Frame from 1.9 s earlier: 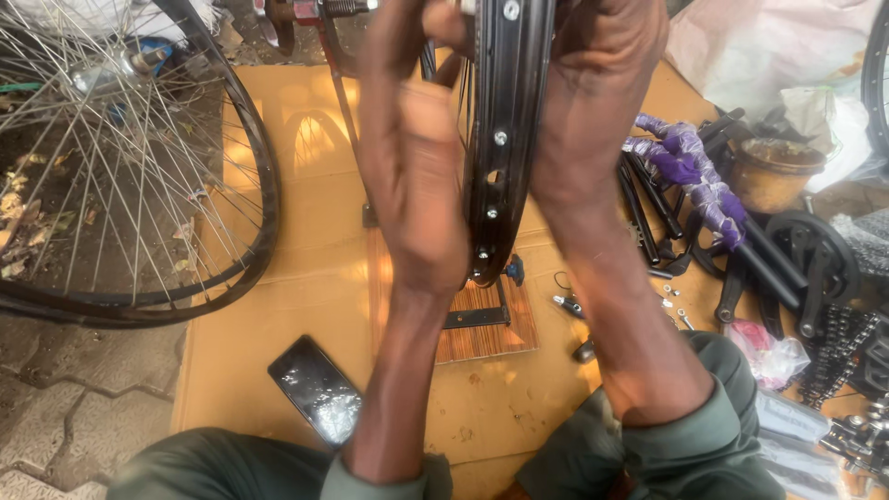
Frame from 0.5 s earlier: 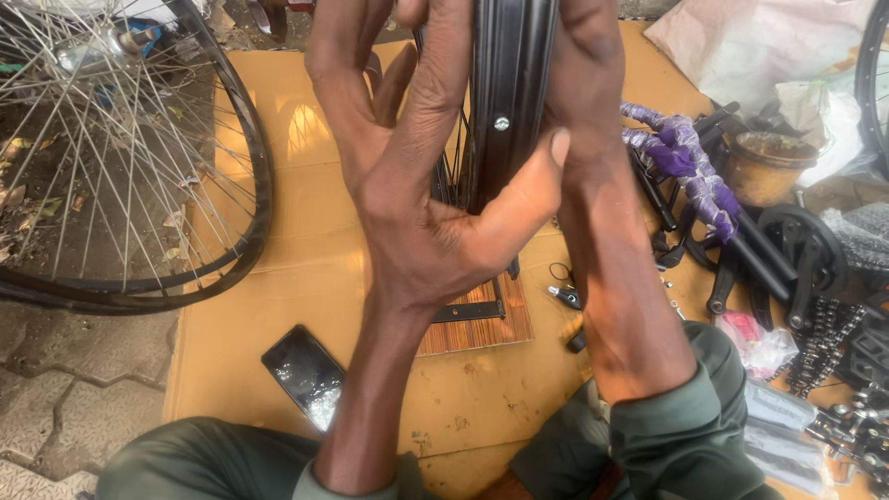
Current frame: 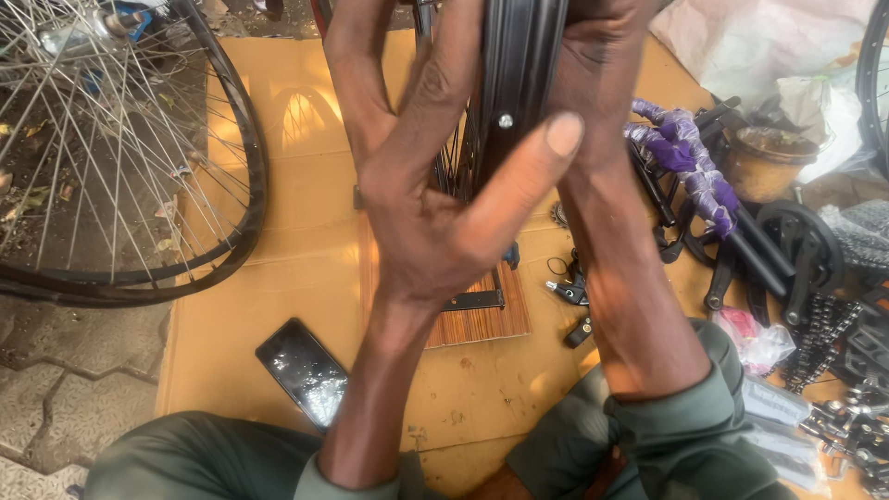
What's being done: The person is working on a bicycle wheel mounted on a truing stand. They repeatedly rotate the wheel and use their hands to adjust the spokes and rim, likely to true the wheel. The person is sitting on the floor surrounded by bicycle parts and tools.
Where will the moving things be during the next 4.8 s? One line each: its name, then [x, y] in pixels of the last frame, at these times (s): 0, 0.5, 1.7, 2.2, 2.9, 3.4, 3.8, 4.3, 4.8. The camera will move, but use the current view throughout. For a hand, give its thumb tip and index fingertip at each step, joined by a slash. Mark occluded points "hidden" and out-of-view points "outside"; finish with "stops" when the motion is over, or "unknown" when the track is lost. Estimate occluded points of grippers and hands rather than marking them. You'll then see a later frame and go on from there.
black-rimmed bicycle wheel: [514, 83] [513, 133] [533, 117] [525, 106] [539, 121] [543, 110] [515, 107] [545, 87] [547, 87]
left hand: [537, 139]/[461, 38] [524, 56]/outside outside/[508, 16] outside/[497, 8] [525, 8]/[511, 30] [522, 3]/[532, 44] outside [524, 21]/[507, 13] [527, 13]/[519, 29]

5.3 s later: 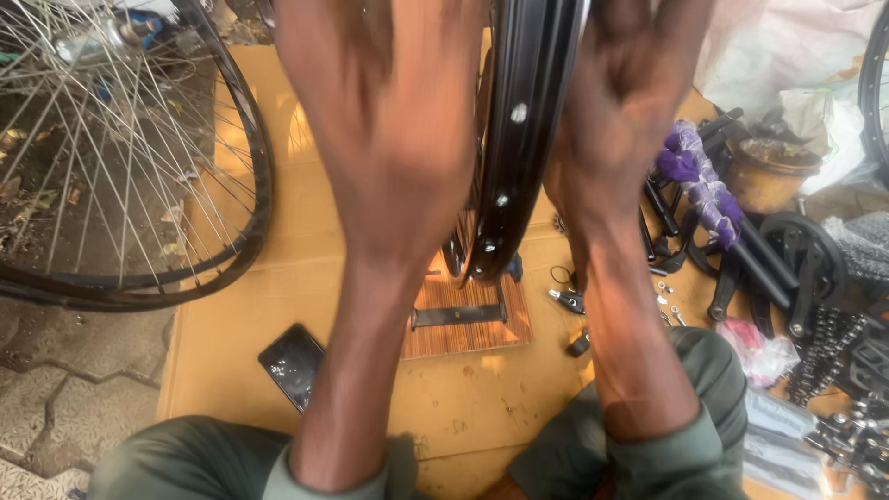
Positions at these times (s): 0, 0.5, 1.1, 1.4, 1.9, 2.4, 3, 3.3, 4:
black-rimmed bicycle wheel: [517, 118] [557, 87] [530, 104] [521, 75] [519, 106] [465, 161] stops
round silver spoke wrench: hidden hidden hidden hidden [572, 132] [538, 268] [529, 271] stops
left hand: [476, 20]/[444, 21] [542, 20]/[527, 40] [511, 41]/outside [511, 45]/outside [453, 170]/[478, 99] [356, 183]/[384, 171] [431, 247]/[419, 214] [463, 257]/[435, 232] [450, 260]/[429, 242]
right hand: [563, 37]/[569, 8] [559, 15]/[526, 28] [515, 74]/[561, 57] [491, 79]/[522, 105] [544, 162]/[572, 149] [528, 287]/[544, 275] [519, 288]/[534, 281] stops

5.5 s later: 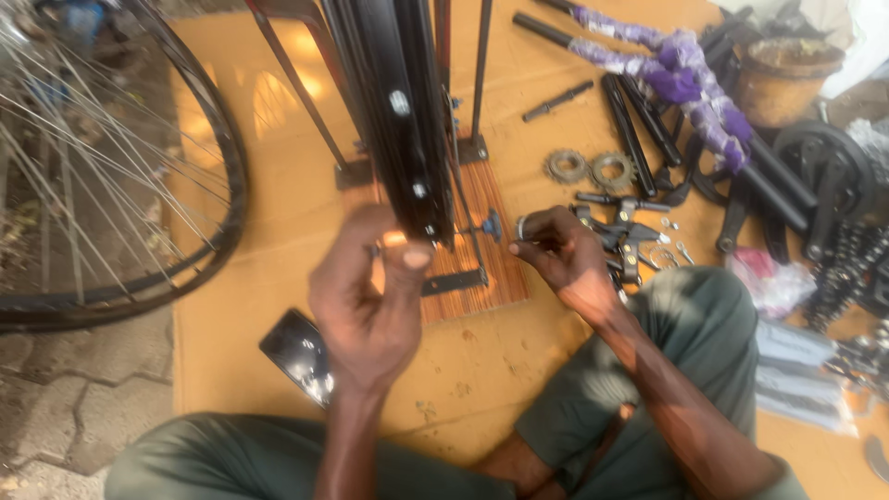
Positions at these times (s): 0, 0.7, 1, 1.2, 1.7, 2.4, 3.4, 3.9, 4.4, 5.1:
black-rimmed bicycle wheel: [403, 111] [400, 84] [402, 60] [426, 88] [459, 54] [441, 52] [450, 54] [462, 45] [469, 18] [480, 54]
round silver spoke wrench: [522, 228] [469, 151] hidden hidden hidden hidden hidden hidden hidden hidden
left hand: [422, 239]/[423, 222] [430, 222]/[409, 204] [388, 100]/[322, 46] [320, 8]/outside [397, 14]/outside [452, 194]/[412, 133] [430, 38]/outside outside [453, 40]/outside [425, 26]/outside
right hand: [511, 248]/[527, 228] [455, 192]/[470, 109] [409, 45]/outside outside outside outside outside outside outside outside

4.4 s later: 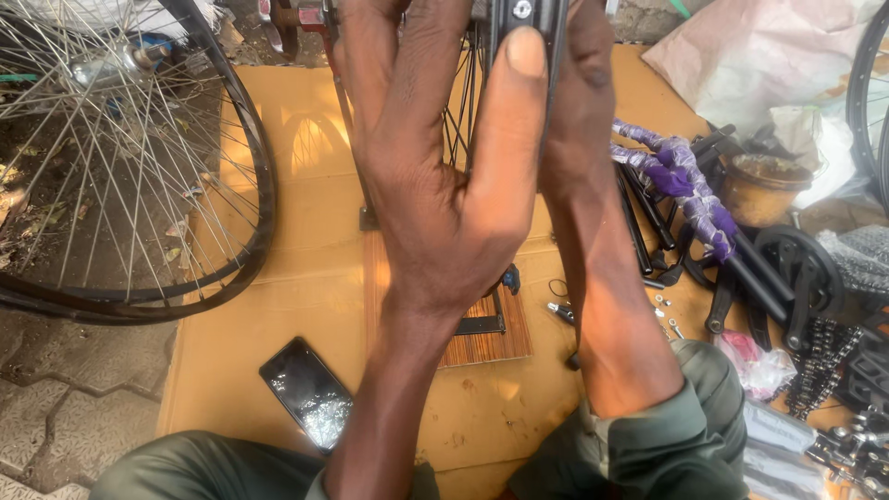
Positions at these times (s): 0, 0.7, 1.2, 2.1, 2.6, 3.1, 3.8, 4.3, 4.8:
black-rimmed bicycle wheel: [525, 97] [533, 125] [509, 83] [515, 98] [525, 107] [531, 120] [521, 88] [521, 87] [517, 125]
left hand: [523, 112]/[495, 63] [503, 98]/[475, 41] [505, 91]/[476, 17] [510, 95]/[474, 11] [516, 85]/[479, 8] [520, 44]/outside [507, 98]/[478, 14] [517, 68]/[480, 3] [491, 44]/outside
right hand: [513, 28]/[508, 15] [523, 22]/[544, 7] [508, 54]/[526, 9] [505, 78]/[488, 45] [492, 72]/[502, 14] [516, 33]/[519, 18] [520, 27]/[506, 15] [515, 18]/[536, 29] [538, 45]/outside

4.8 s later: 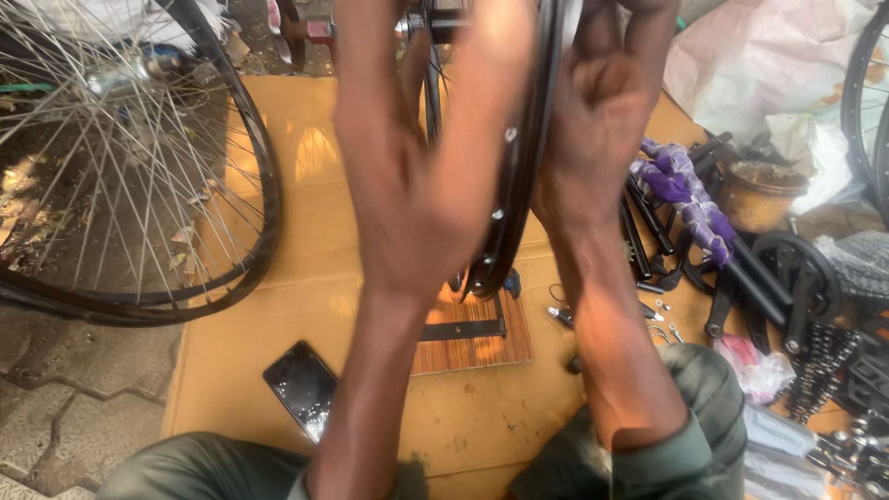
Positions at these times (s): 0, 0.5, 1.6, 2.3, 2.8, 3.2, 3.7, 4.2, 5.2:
black-rimmed bicycle wheel: [517, 132] [526, 92] [509, 136] [517, 101] [520, 102] [511, 128] [442, 174] [453, 180] [459, 185]
round silver spoke wrench: hidden hidden hidden hidden hidden hidden [554, 257] [541, 289] [524, 299]
left hand: [492, 55]/outside [510, 114]/[477, 40] [505, 23]/outside [514, 107]/[480, 38] [507, 118]/[487, 56] [502, 147]/[514, 88] [358, 227]/[401, 235] [385, 233]/[405, 210] [466, 267]/[434, 260]
right hand: [537, 55]/outside [523, 50]/[515, 47] [537, 39]/outside [507, 16]/[500, 23] [543, 19]/[548, 33] [530, 48]/[538, 59] [547, 265]/[558, 266] [534, 289]/[543, 293] [515, 300]/[527, 303]

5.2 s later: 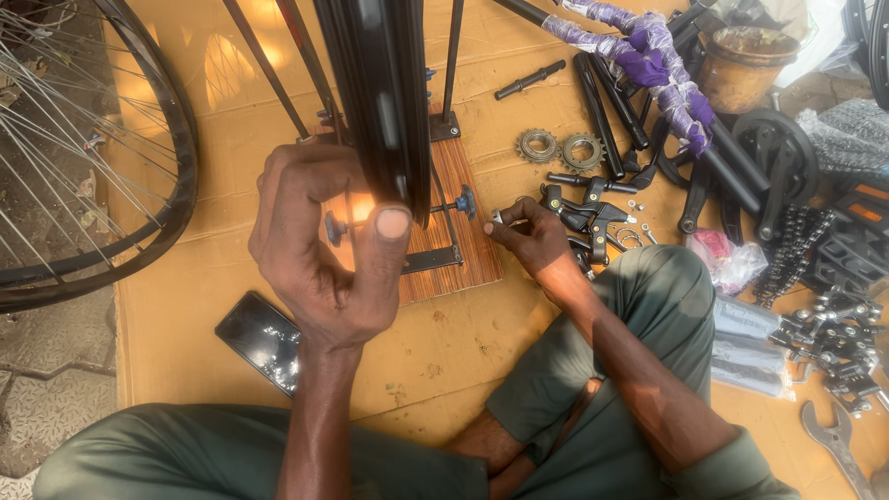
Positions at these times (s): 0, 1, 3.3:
black-rimmed bicycle wheel: [382, 97] [428, 111] hidden
round silver spoke wrench: [496, 217] [498, 217] [472, 315]
left hand: [403, 201]/[368, 196] [356, 170]/[360, 138] unknown

